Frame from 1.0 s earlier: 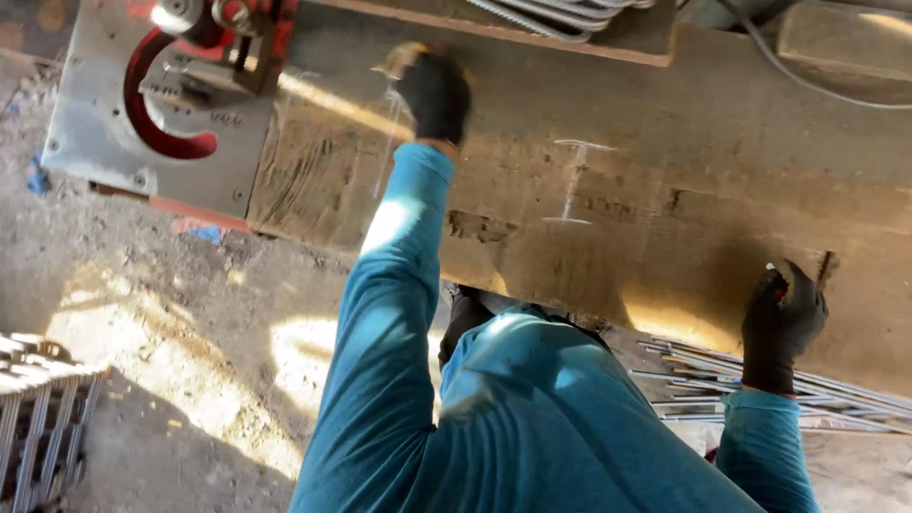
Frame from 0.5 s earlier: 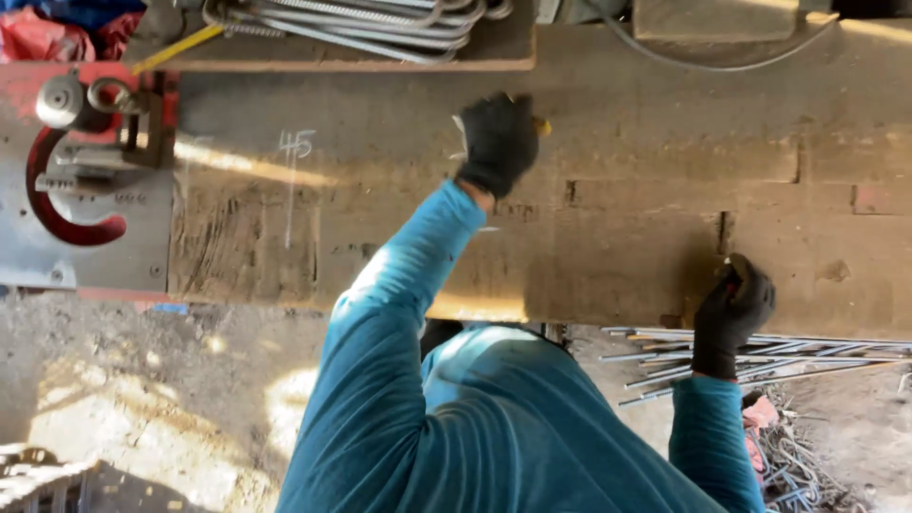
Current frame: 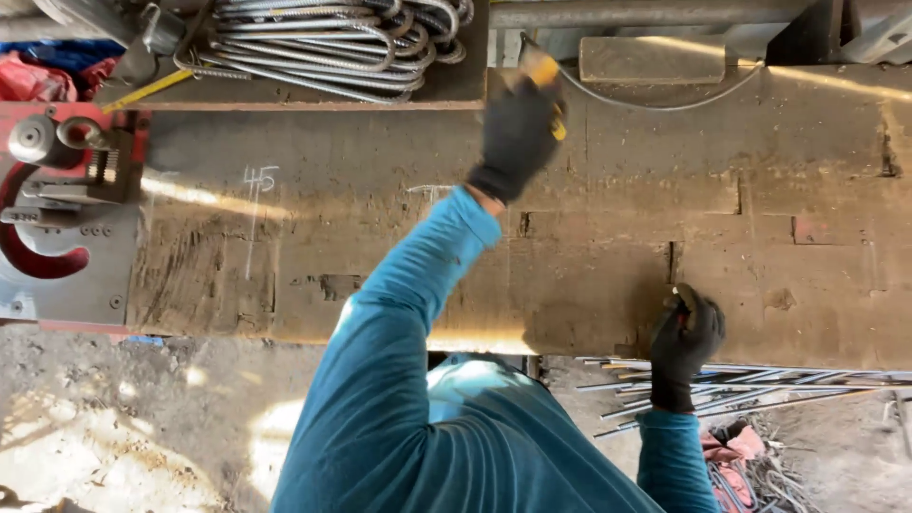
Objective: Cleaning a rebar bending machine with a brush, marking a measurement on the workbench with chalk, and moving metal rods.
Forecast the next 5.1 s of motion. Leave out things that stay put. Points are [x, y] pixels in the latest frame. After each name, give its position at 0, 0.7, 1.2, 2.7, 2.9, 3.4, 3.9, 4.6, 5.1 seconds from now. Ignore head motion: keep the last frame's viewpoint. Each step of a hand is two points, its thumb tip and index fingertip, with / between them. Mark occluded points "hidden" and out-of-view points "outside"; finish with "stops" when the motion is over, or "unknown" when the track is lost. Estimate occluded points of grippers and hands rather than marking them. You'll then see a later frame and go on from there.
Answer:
yellow-handled brush: [540, 74] [631, 128] hidden [485, 123] [473, 206] [342, 227] [185, 415] [125, 431] [116, 419]
left hand: [545, 104]/[545, 91] [620, 128]/[627, 107] unknown

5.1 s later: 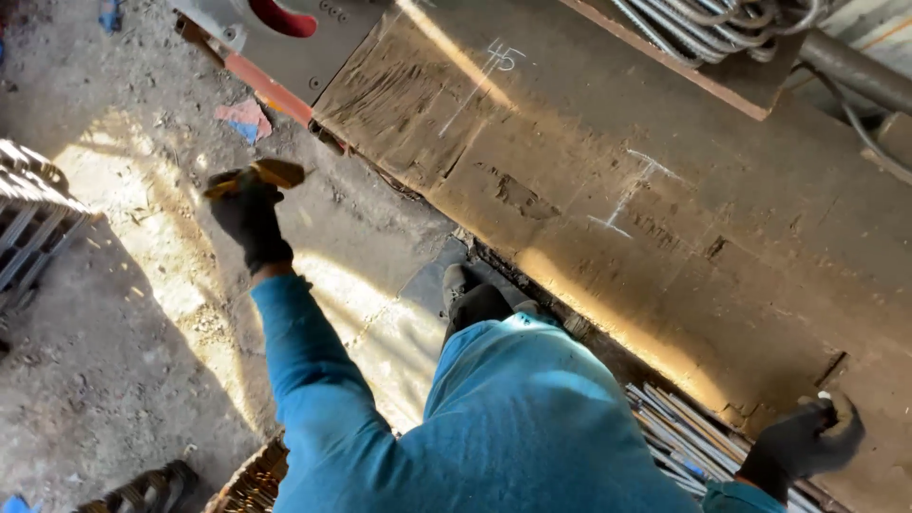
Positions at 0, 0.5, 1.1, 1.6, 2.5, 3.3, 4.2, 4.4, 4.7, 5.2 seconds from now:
yellow-handled brush: [266, 175] [304, 146] [871, 392] [769, 344] [195, 146] [310, 149] [294, 145] stops
small white chalk piece: [824, 396] [818, 384] [834, 413] [842, 419] [583, 196] [483, 188] [426, 119] [396, 42] [386, 3] outside
left hand: [273, 178]/[264, 171] [315, 163]/[312, 159] [816, 387]/[819, 373] [752, 327]/[745, 325] [242, 136]/[254, 151] [391, 179]/[391, 169] [346, 197]/[333, 185] [291, 263]/[292, 269] [238, 307]/[247, 323] [201, 273]/[238, 278]
right hand: [832, 411]/[836, 392] [825, 400]/[831, 385] [834, 424]/[845, 421] [843, 430]/[857, 421] [585, 203]/[591, 196] [482, 190]/[483, 179] [428, 124]/[427, 108] [399, 37]/[397, 31] outside outside

